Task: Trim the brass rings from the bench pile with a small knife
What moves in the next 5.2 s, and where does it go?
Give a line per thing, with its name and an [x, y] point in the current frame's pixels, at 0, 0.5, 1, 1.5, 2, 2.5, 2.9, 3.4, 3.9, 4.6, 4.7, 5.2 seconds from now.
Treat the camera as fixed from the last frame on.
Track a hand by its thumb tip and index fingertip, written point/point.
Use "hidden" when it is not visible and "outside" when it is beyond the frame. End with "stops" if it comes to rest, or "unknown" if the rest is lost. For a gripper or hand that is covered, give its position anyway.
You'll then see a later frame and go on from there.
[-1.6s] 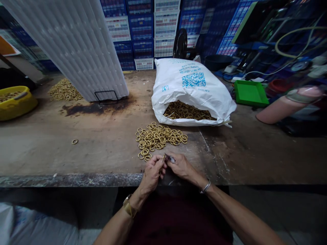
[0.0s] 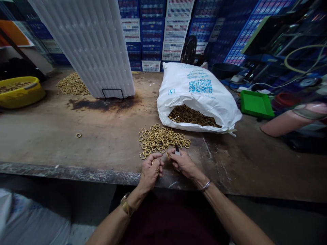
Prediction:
small knife: [177, 150] [175, 153] [172, 155] [169, 161] [169, 155] [164, 147] [173, 148] [177, 150] [182, 147] [172, 153] [173, 152] [168, 162]
handful of brass rings: [158, 170] [156, 165] [158, 176] [158, 174] [156, 175] [154, 175] [155, 173] [159, 162] [156, 161] [159, 171] [160, 171] [157, 164]
brass ring: [168, 155] [164, 159] [164, 162] [163, 160] [168, 165] hidden hidden hidden hidden hidden hidden hidden
brass ring: hidden hidden hidden hidden hidden hidden [166, 153] [170, 159] [165, 156] [164, 160] stops
left hand: [162, 158]/[161, 156] [165, 162]/[166, 162] [164, 161]/[165, 164] [163, 159]/[162, 163] [167, 166]/[166, 171] [159, 164]/[159, 163] [161, 160]/[161, 163] [166, 161]/[168, 156] [164, 158]/[166, 158] [165, 158]/[165, 162] stops
right hand: [168, 154]/[169, 154] [166, 156]/[167, 158] [164, 157]/[165, 161] [167, 163]/[167, 166] [171, 160]/[167, 159] [164, 151]/[164, 148] [169, 151]/[170, 150] [170, 157]/[171, 154] [173, 149]/[174, 149] [164, 154]/[166, 158] [165, 153]/[167, 158] [169, 166]/[168, 169]

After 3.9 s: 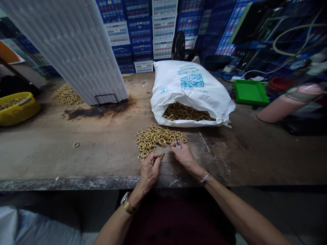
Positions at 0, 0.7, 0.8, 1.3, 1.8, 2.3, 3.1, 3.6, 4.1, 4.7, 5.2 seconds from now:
small knife: [178, 145] [169, 152] [170, 151] [166, 162] [172, 152] [169, 154] [168, 154] [168, 154] [167, 164] [165, 165] [154, 147]
handful of brass rings: [153, 162] [157, 172] [157, 172] [154, 165] [156, 174] [153, 175] [156, 172] [157, 174] [156, 173] [156, 174] [153, 181]
left hand: [161, 158]/[163, 158] [162, 158]/[162, 162] [161, 158]/[162, 162] [162, 159]/[161, 163] [159, 160]/[160, 165] [158, 160]/[154, 164] [159, 160]/[158, 162] [161, 162]/[161, 164] [161, 159]/[159, 163] [163, 162]/[159, 164] [156, 168]/[161, 167]
right hand: [169, 148]/[170, 148] [161, 154]/[163, 158] [162, 153]/[164, 158] [167, 165]/[166, 168] [167, 155]/[168, 158] [161, 158]/[163, 160] [161, 157]/[161, 157] [161, 159]/[162, 162] [168, 167]/[167, 170] [168, 165]/[165, 167] [154, 150]/[156, 147]

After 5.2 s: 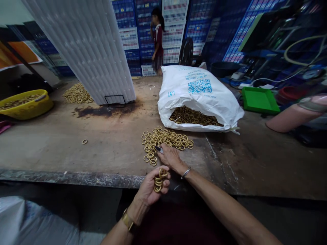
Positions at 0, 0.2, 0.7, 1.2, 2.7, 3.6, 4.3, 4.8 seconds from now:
small knife: [159, 149] [159, 149] [178, 151] [177, 153] [171, 160] [168, 146] [177, 147] [181, 157]
handful of brass rings: [159, 182] [157, 180] [159, 175] [161, 165] hidden [164, 174] [164, 171] [165, 175]
brass ring: hidden hidden hidden hidden hidden hidden [172, 147] [172, 157]
left hand: [162, 170]/[167, 168] [160, 167]/[164, 168] [163, 158]/[163, 159] [172, 160]/[173, 161] [170, 159]/[168, 165] [166, 159]/[166, 166] [167, 157]/[168, 158] [172, 158]/[170, 155]
right hand: [159, 152]/[161, 149] [161, 150]/[161, 149] [170, 152]/[171, 153] [171, 154]/[171, 158] [173, 163]/[170, 166] [171, 149]/[168, 145] [173, 146]/[173, 151] [176, 156]/[173, 155]

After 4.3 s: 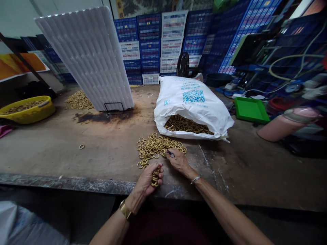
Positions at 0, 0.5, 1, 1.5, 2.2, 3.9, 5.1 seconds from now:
small knife: [171, 154] [173, 164] [172, 165] [171, 163] [165, 171] [174, 156] [177, 163]
handful of brass rings: [155, 177] [157, 181] [156, 172] [155, 186] [156, 183] hidden hidden
brass ring: [165, 154] [164, 164] [164, 166] [163, 167] [161, 167] hidden hidden
brass ring: hidden hidden hidden hidden hidden [170, 154] [168, 169]
left hand: [159, 163]/[161, 165] [164, 164]/[163, 161] [163, 169]/[167, 168] [164, 168]/[164, 171] [162, 167]/[161, 171] unknown
right hand: [166, 153]/[167, 157] [168, 163]/[166, 162] [165, 165]/[166, 168] [163, 164]/[163, 166] [167, 173]/[165, 176] [171, 157]/[169, 155] [169, 165]/[170, 169]

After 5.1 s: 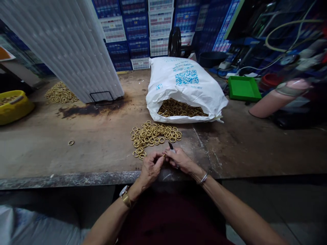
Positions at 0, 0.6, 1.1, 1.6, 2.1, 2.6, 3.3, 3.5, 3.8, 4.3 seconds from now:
small knife: [172, 148] [166, 156] [165, 157] [163, 146] [162, 140] [168, 141] [169, 143] [168, 144] [165, 147] [165, 148]
brass ring: [163, 154] [161, 156] [160, 156] [158, 162] [149, 166] [153, 163] hidden hidden hidden hidden
brass ring: hidden hidden hidden hidden hidden [162, 147] [163, 148] [163, 154] [162, 157] [159, 155]
left hand: [164, 157]/[166, 159] [161, 156]/[161, 158] [160, 156]/[161, 160] [157, 162]/[159, 167] [149, 157]/[151, 161] [157, 153]/[156, 156] [159, 155]/[158, 152] [161, 157]/[163, 151] [158, 157]/[161, 154] [160, 156]/[160, 158]
right hand: [164, 151]/[166, 154] [166, 158]/[165, 161] [166, 160]/[165, 163] [165, 150]/[163, 148] [163, 142]/[163, 141] [166, 143]/[164, 141] [165, 146]/[164, 146] [162, 152]/[164, 151] [159, 156]/[160, 154] [158, 151]/[161, 154]

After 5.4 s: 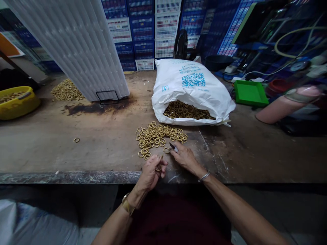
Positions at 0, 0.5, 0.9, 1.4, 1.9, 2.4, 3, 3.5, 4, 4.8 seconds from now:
small knife: [174, 148] [170, 149] [171, 152] [171, 152] [167, 160] [168, 143] [173, 142] [176, 145] [172, 147] [166, 158]
brass ring: [166, 150] [165, 153] [163, 156] [163, 158] [162, 157] [161, 160] hidden hidden hidden hidden
brass ring: hidden hidden hidden [162, 143] [162, 143] [162, 143] [162, 143] [169, 154] [164, 154] [161, 156]
left hand: [162, 156]/[162, 161] [159, 155]/[159, 159] [162, 155]/[162, 158] [164, 158]/[163, 162] [162, 156]/[161, 160] [160, 158]/[161, 164] [155, 154]/[155, 162] [167, 159]/[167, 154] [166, 155]/[165, 158] [161, 155]/[160, 158]
right hand: [171, 149]/[171, 149] [169, 151]/[167, 150] [165, 154]/[166, 155] [165, 155]/[166, 157] [168, 163]/[168, 166] [169, 145]/[167, 142] [168, 143]/[168, 145] [169, 149]/[170, 148] [164, 151]/[166, 154] [168, 160]/[165, 162]

